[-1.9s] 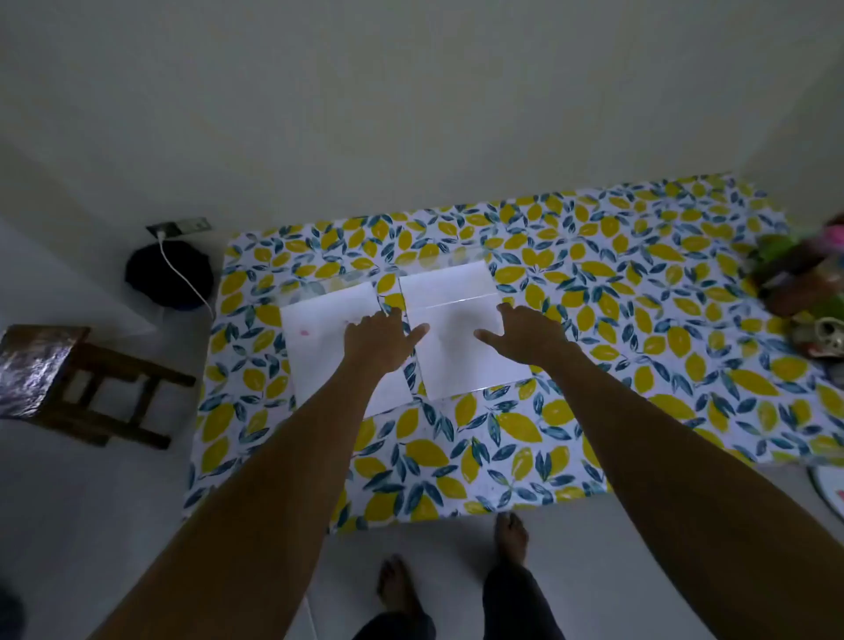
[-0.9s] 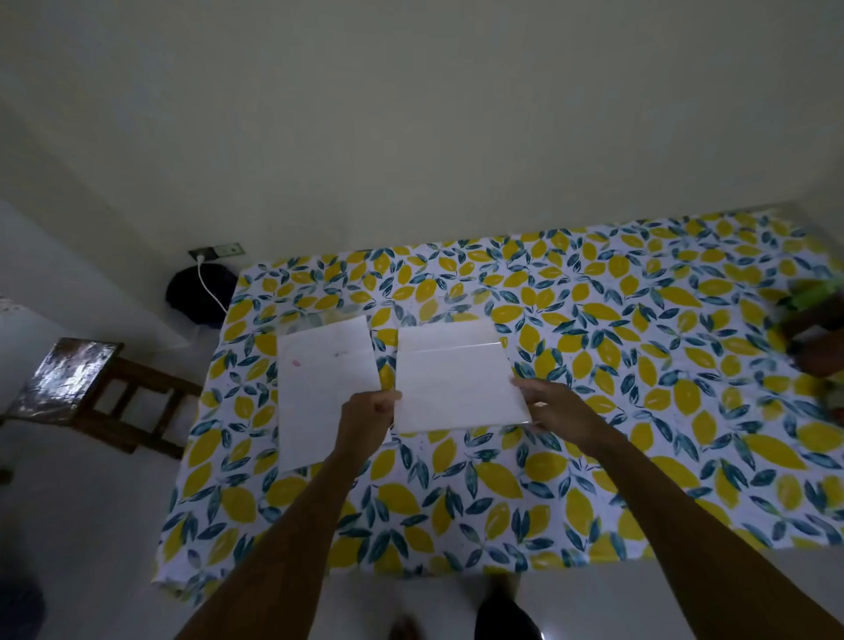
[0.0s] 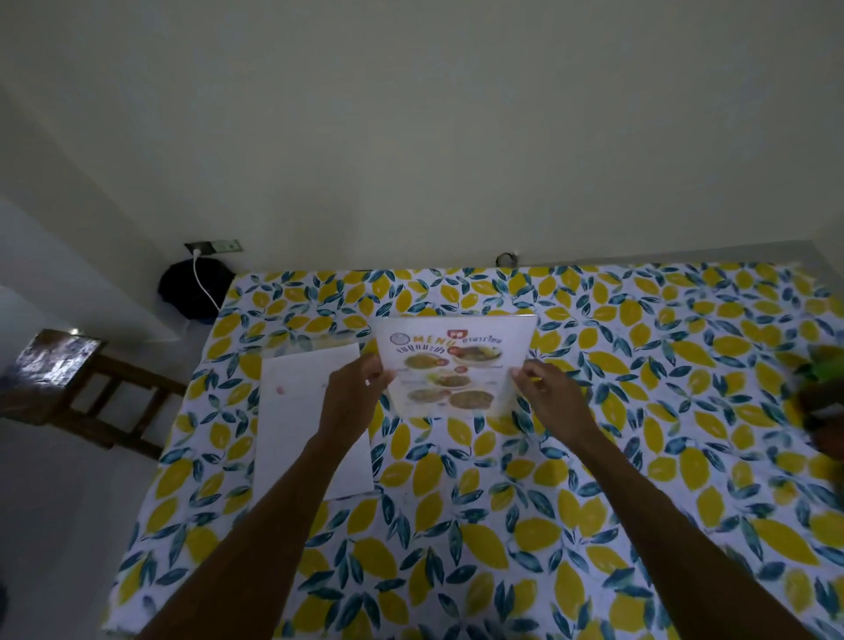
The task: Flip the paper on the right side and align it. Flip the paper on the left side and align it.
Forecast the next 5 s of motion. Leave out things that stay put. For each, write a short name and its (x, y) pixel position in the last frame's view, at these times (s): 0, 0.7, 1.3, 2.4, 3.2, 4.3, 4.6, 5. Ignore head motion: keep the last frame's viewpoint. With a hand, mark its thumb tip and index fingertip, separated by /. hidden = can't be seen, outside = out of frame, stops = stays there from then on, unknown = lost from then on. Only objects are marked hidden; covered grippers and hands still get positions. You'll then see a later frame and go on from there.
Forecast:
Chinese food menu stand: (309, 421) (309, 421) (309, 421) (297, 452) (279, 428) (309, 366) (310, 367) (302, 362)
left hand: (392, 373)/(388, 376) (405, 401)/(392, 401) (369, 441)/(354, 421) (204, 509)/(221, 479) (182, 440)/(182, 452) (237, 368)/(239, 380) (253, 398)/(244, 402) (350, 436)/(335, 416)
right hand: (513, 373)/(521, 391) (507, 392)/(516, 409) (480, 437)/(494, 437) (364, 506)/(356, 483) (342, 436)/(345, 428) (368, 401)/(372, 417) (369, 417)/(381, 411) (462, 430)/(475, 419)

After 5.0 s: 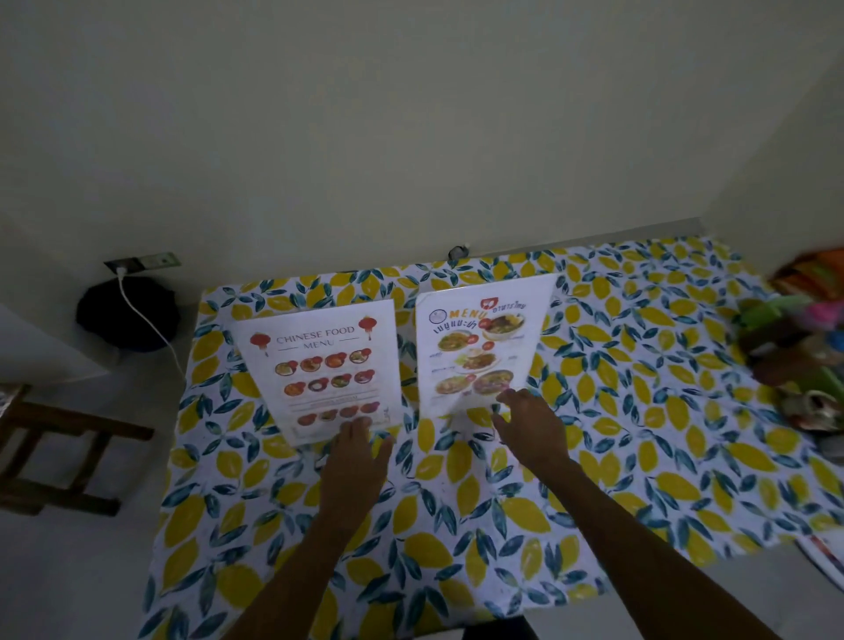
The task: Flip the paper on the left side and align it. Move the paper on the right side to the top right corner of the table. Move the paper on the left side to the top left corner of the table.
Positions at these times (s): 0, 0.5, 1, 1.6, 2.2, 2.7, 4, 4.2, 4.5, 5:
Thai food menu stand: (479, 346) (476, 342) (529, 333) (752, 247) (770, 204) (731, 209) (731, 216) (731, 216) (731, 216) hidden
left hand: (392, 434)/(367, 419) (441, 390)/(410, 373) (481, 372)/(467, 351) (686, 273)/(683, 255) (726, 240)/(716, 224) (698, 243)/(684, 233) (703, 267)/(658, 254) (648, 309)/(601, 292) (521, 384)/(474, 373) (340, 448)/(300, 451)
right hand: (495, 411)/(502, 398) (525, 377)/(531, 369) (580, 362)/(592, 371) (793, 292)/(795, 299) (799, 239)/(799, 245) (760, 239)/(764, 245) (748, 264)/(753, 244) (683, 305)/(686, 277) (559, 367)/(559, 330) (417, 416)/(425, 379)

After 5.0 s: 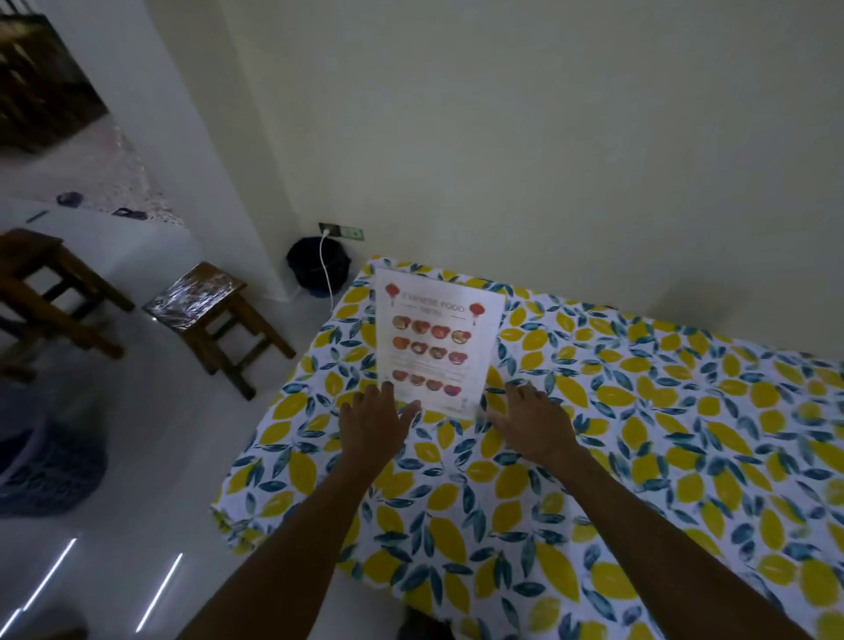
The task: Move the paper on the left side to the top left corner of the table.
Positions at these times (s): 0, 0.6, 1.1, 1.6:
Chinese food menu stand: (433, 344) (437, 340) (405, 244) (411, 240)
left hand: (414, 402)/(384, 391) (386, 352)/(382, 342) (367, 264)/(368, 255) (373, 260)/(371, 254)
right hand: (488, 411)/(510, 386) (467, 382)/(473, 381) (437, 282)/(443, 287) (438, 276)/(447, 283)

